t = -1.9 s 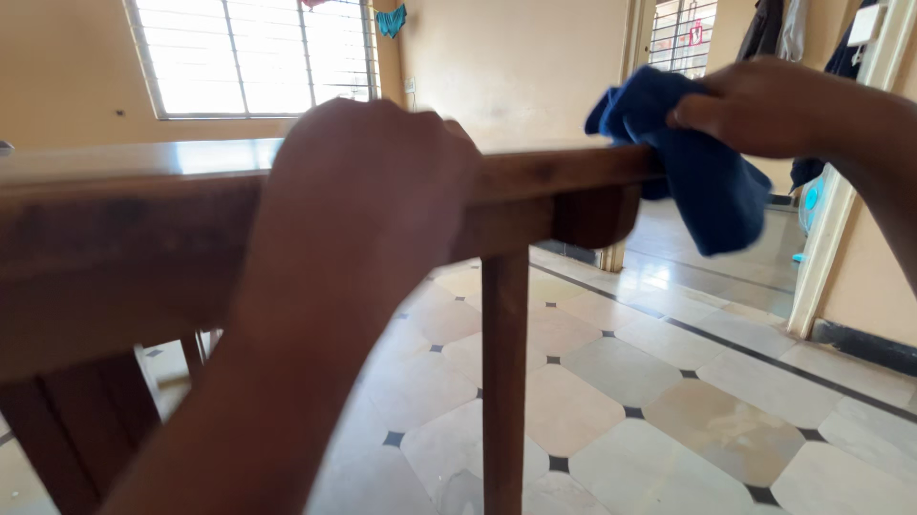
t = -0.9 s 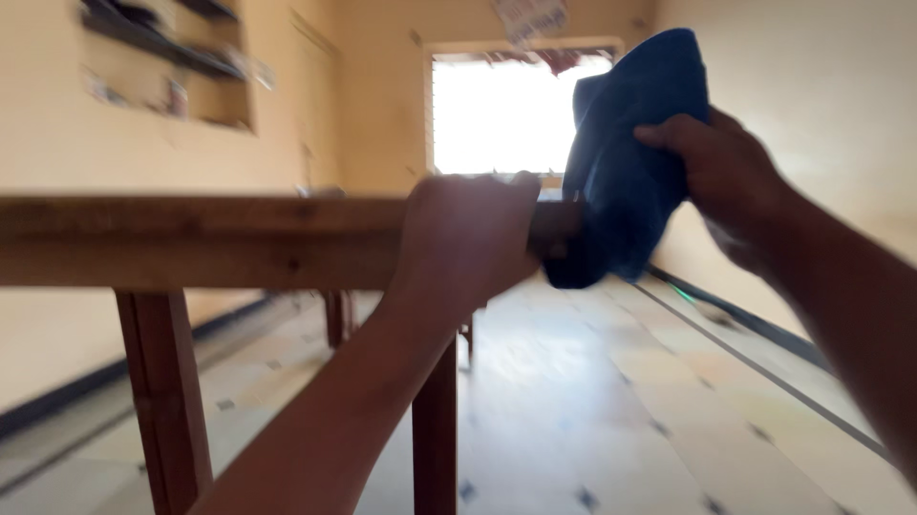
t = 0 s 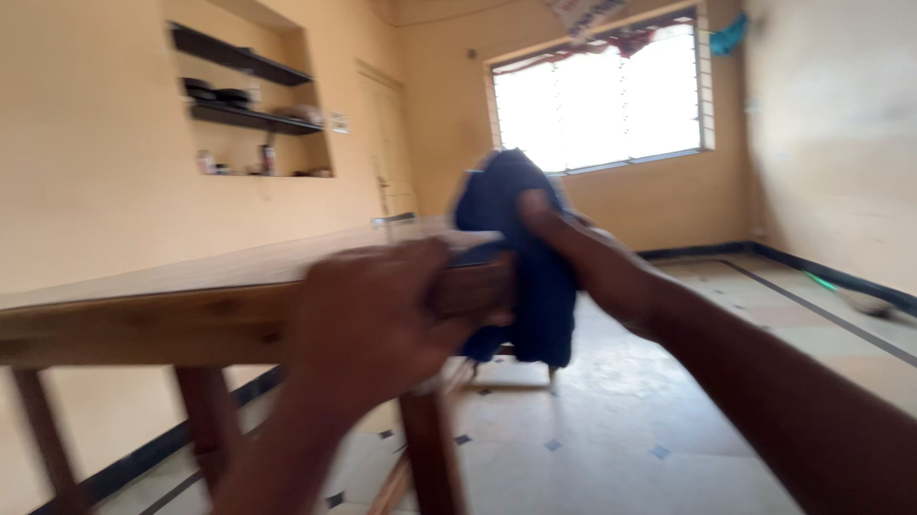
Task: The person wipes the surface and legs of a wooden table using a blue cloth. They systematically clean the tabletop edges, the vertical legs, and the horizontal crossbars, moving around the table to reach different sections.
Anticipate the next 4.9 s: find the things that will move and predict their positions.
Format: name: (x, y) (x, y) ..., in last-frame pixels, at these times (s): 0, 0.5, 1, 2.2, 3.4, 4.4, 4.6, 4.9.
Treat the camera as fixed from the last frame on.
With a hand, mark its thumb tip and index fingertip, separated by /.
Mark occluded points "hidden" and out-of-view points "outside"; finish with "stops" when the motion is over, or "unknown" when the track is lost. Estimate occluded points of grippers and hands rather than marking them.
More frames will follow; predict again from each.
blue cloth: (521, 257) (520, 279) (591, 218) (538, 224) (578, 233) (557, 254) (561, 262) (563, 313)
left hand: (487, 323)/(454, 271) (476, 361)/(434, 302) (583, 289)/(536, 224) (524, 165)/(513, 228) (483, 206)/(454, 240) (518, 216)/(476, 253) (504, 232)/(470, 257) (474, 242)/(437, 256)
right hand: (542, 205)/(510, 223) (497, 227)/(504, 238) (574, 177)/(557, 189) (533, 156)/(527, 179) (581, 206)/(543, 199) (607, 258)/(554, 170) (604, 261)/(597, 202) (641, 383)/(643, 392)

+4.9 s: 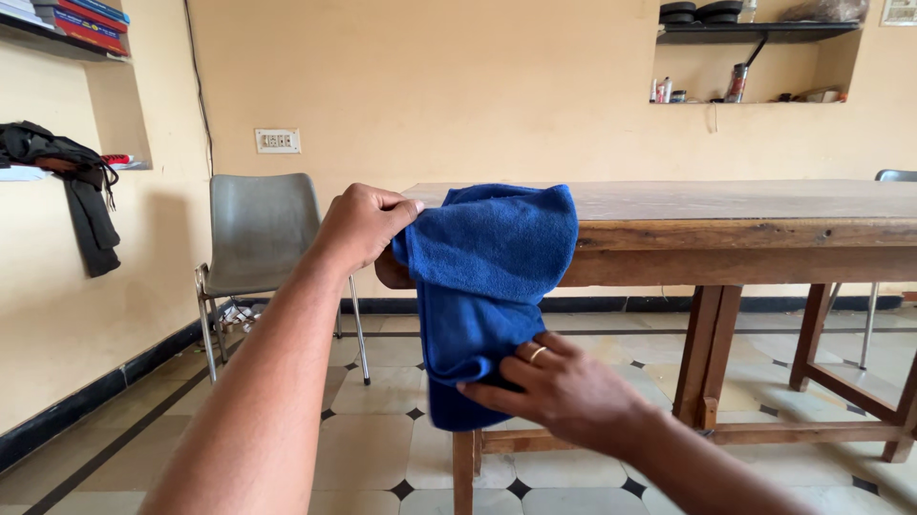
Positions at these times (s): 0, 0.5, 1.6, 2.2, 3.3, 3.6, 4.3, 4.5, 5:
blue cloth: (484, 293) (468, 334) (486, 328) (520, 332) (636, 260) (624, 260) (567, 274) (534, 283) (548, 274)
left hand: (419, 209)/(412, 212) (422, 204)/(420, 222) (470, 194)/(462, 176) (490, 208)/(497, 164) (652, 123)/(647, 120) (548, 108)/(533, 104) (418, 191)/(410, 219) (416, 200)/(408, 220) (411, 194)/(405, 219)
right hand: (517, 397)/(472, 383) (513, 255)/(565, 161) (529, 261)/(526, 208) (554, 239)/(550, 190) (580, 284)/(627, 218) (561, 254)/(583, 186) (521, 209)/(546, 211) (478, 212)/(501, 211) (490, 219)/(521, 198)

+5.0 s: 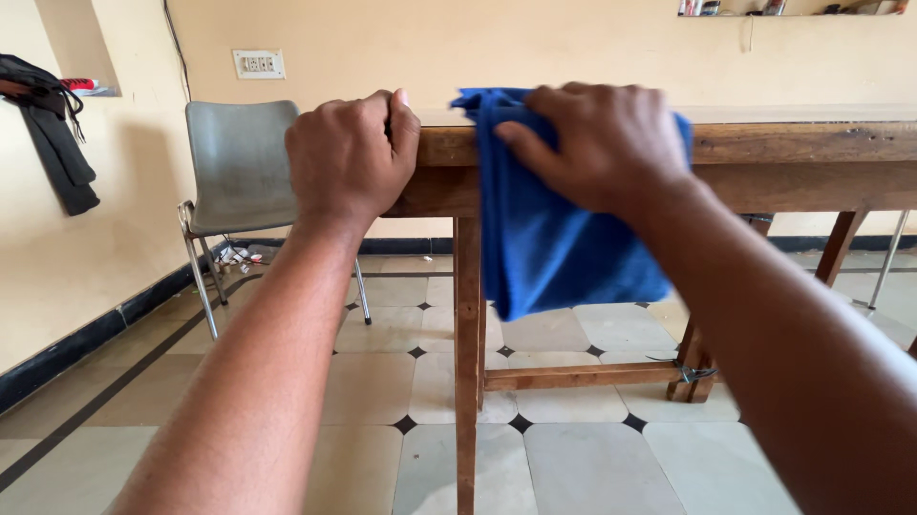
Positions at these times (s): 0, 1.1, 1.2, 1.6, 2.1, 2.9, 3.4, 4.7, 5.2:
blue cloth: (576, 203) (651, 205) (598, 203) (580, 203) (718, 198) (500, 210) (527, 205) (578, 221) (717, 212)
left hand: (402, 93)/(395, 132) (400, 85)/(390, 130) (400, 87)/(391, 127) (403, 85)/(394, 128) (393, 85)/(387, 131) (390, 86)/(382, 123) (386, 90)/(378, 140) (407, 100)/(390, 143) (405, 95)/(389, 139)
right hand: (505, 129)/(544, 105) (629, 98)/(633, 117) (561, 109)/(577, 118) (551, 128)/(556, 103) (730, 93)/(731, 105) (448, 184)/(477, 94) (481, 185)/(511, 105) (529, 117)/(555, 140) (675, 139)/(695, 118)

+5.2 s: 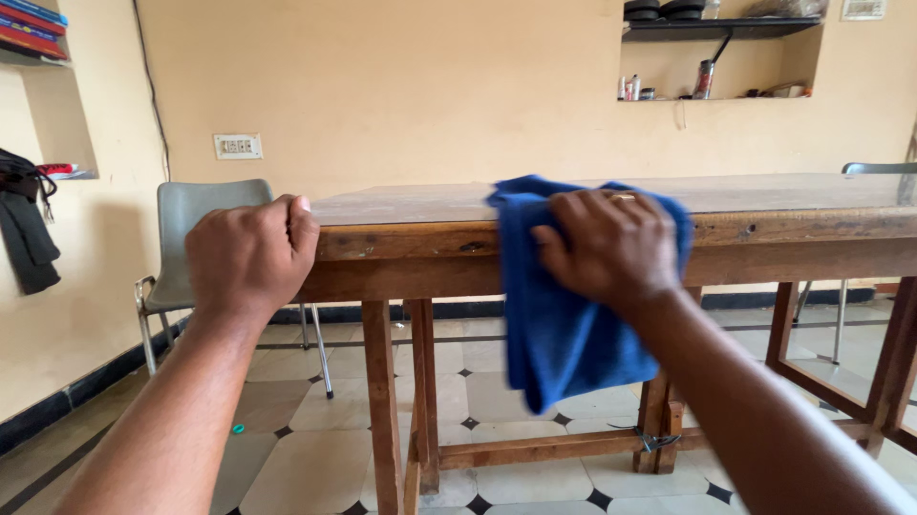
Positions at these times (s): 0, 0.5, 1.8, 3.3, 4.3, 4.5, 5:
blue cloth: (585, 289) (654, 286) (644, 287) (615, 320) (474, 322) (477, 345) (486, 423)
left hand: (302, 199)/(293, 233) (310, 197)/(304, 235) (319, 201)/(312, 228) (329, 213)/(319, 226) (445, 382)/(422, 328) (446, 351)/(438, 336) (477, 362)/(478, 380)
right hand: (541, 228)/(560, 209) (618, 264)/(629, 198) (619, 289)/(654, 262) (594, 323)/(640, 272) (485, 331)/(505, 284) (520, 353)/(507, 268) (510, 476)/(508, 376)

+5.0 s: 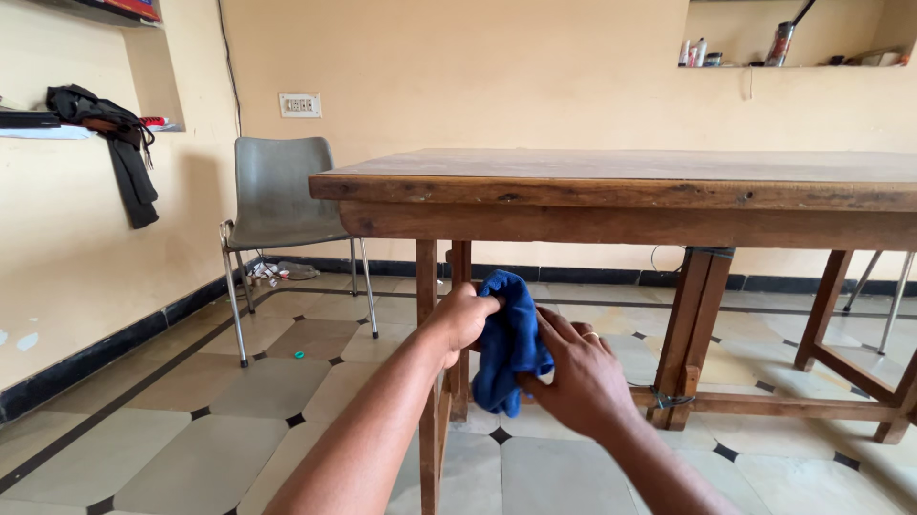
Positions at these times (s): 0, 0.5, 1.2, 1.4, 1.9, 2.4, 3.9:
blue cloth: (507, 343) (525, 365) (517, 331) (504, 278) (435, 234) (390, 226) (444, 267)
left hand: (504, 295)/(504, 312) (480, 318)/(474, 314) (493, 295)/(537, 281) (459, 243)/(471, 230) (314, 229)/(316, 207) (315, 239)/(299, 186) (335, 387)/(347, 333)
right hand: (522, 383)/(528, 305) (581, 361)/(554, 332) (472, 384)/(468, 333) (470, 333)/(445, 293) (420, 275)/(394, 224) (382, 252)/(348, 221) (416, 317)/(409, 270)

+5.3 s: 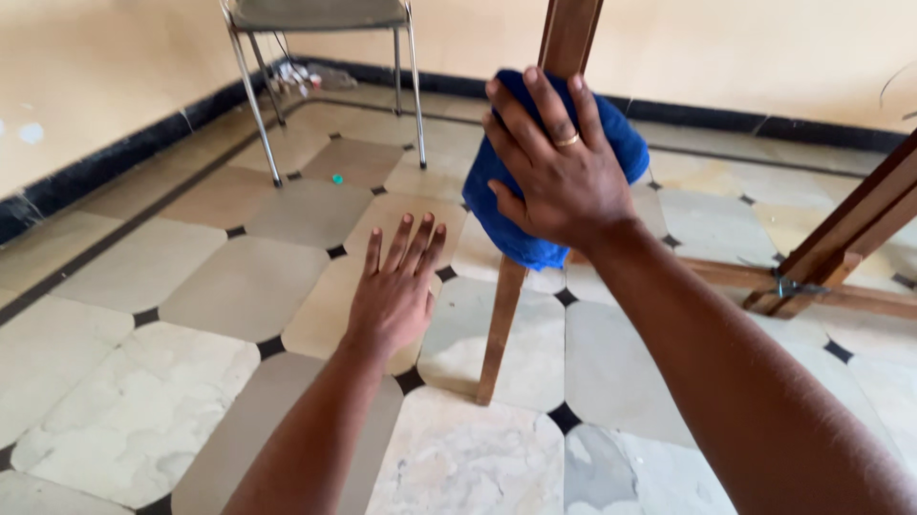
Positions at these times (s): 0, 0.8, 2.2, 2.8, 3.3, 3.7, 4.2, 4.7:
blue cloth: (547, 169) (535, 224) (507, 324) (502, 365) (496, 389) (495, 395) (499, 397) (521, 333)
left hand: (427, 290)/(438, 227) (429, 314)/(421, 258) (455, 469)/(427, 395) (438, 444)/(424, 406) (429, 431)/(410, 397) stops
right hand: (492, 185)/(490, 117) (486, 236)/(486, 190) (473, 356)/(467, 317) (478, 387)/(462, 349) (483, 415)/(455, 394) (485, 444)/(453, 419) (509, 403)/(516, 378) (523, 347)/(559, 312)

